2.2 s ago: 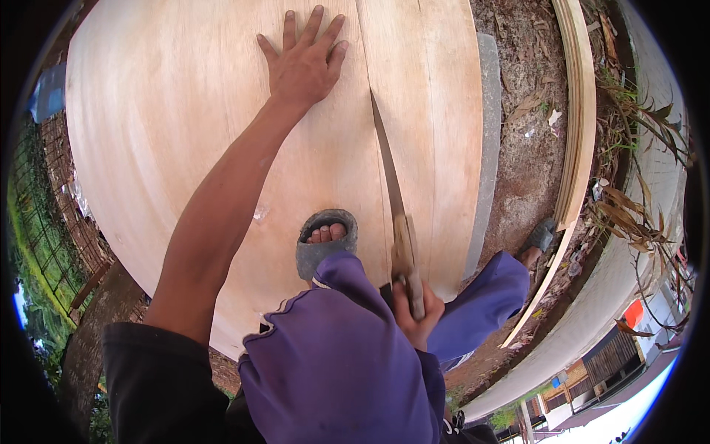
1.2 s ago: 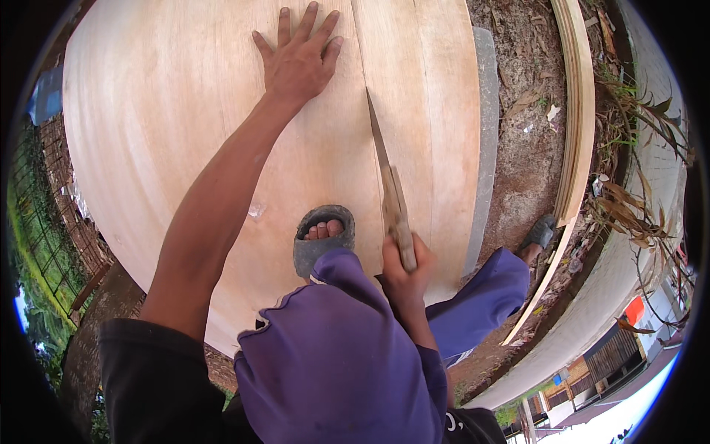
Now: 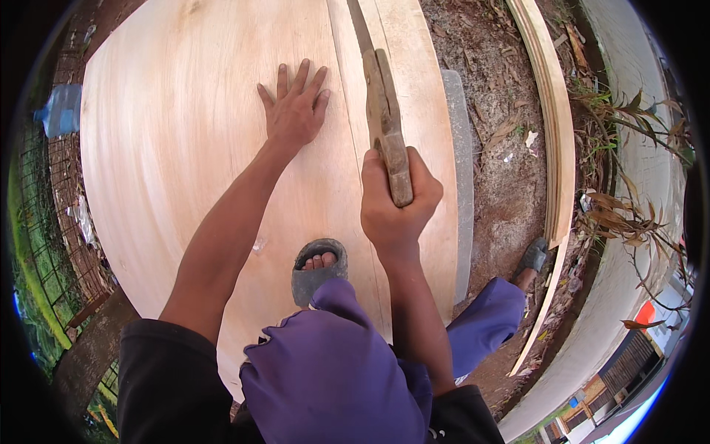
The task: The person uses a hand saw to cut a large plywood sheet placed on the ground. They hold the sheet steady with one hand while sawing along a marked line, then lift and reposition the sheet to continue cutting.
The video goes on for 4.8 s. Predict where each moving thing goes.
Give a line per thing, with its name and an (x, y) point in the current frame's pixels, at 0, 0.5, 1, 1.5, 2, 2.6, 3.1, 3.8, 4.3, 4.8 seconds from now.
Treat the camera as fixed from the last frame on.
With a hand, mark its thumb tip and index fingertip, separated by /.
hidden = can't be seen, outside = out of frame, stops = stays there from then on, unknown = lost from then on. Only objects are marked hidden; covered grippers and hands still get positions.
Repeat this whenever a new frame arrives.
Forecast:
hand saw with wooden handle: (375, 72) (427, 204) (429, 219) (469, 183) (416, 133) (408, 89) (409, 98) (409, 86) (410, 78) (413, 88)
left hand: (323, 94)/(320, 69) (324, 90)/(319, 65) (354, 76)/(349, 50) (360, 82)/(346, 49) (365, 82)/(350, 48) (364, 84)/(352, 51) unknown
right hand: (369, 163)/(382, 189) (425, 296)/(433, 314) (433, 311)/(445, 329) (465, 285)/(469, 300) (417, 205)/(428, 224) (408, 154)/(418, 173) (414, 162)/(424, 183) (410, 142)/(419, 163) (414, 136)/(424, 157) (413, 146)/(422, 167)

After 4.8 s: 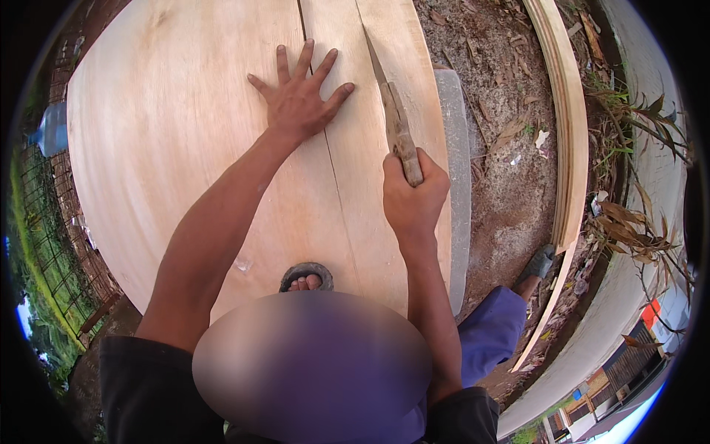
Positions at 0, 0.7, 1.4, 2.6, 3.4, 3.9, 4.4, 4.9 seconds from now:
hand saw with wooden handle: (392, 100) (409, 203) (415, 218) (398, 150) (410, 221) (404, 188) (414, 202) (420, 228)
right hand: (393, 170)/(403, 195) (414, 293)/(424, 313) (415, 306)/(424, 325) (406, 232)/(414, 254) (413, 302)/(422, 319) (404, 257)/(413, 280) (413, 276)/(422, 299) (418, 308)/(428, 328)

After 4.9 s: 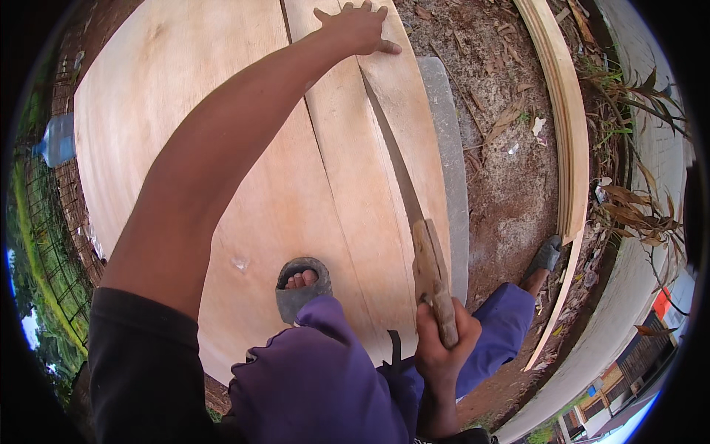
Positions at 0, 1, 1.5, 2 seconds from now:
hand saw with wooden handle: (415, 211) (409, 190) (422, 240) (422, 227)
left hand: (390, 49)/(378, 6) (399, 75)/(383, 16) (404, 75)/(392, 19) (404, 74)/(394, 23)
right hand: (416, 295)/(427, 317) (413, 264)/(426, 289) (426, 334)/(440, 352) (430, 314)/(444, 336)

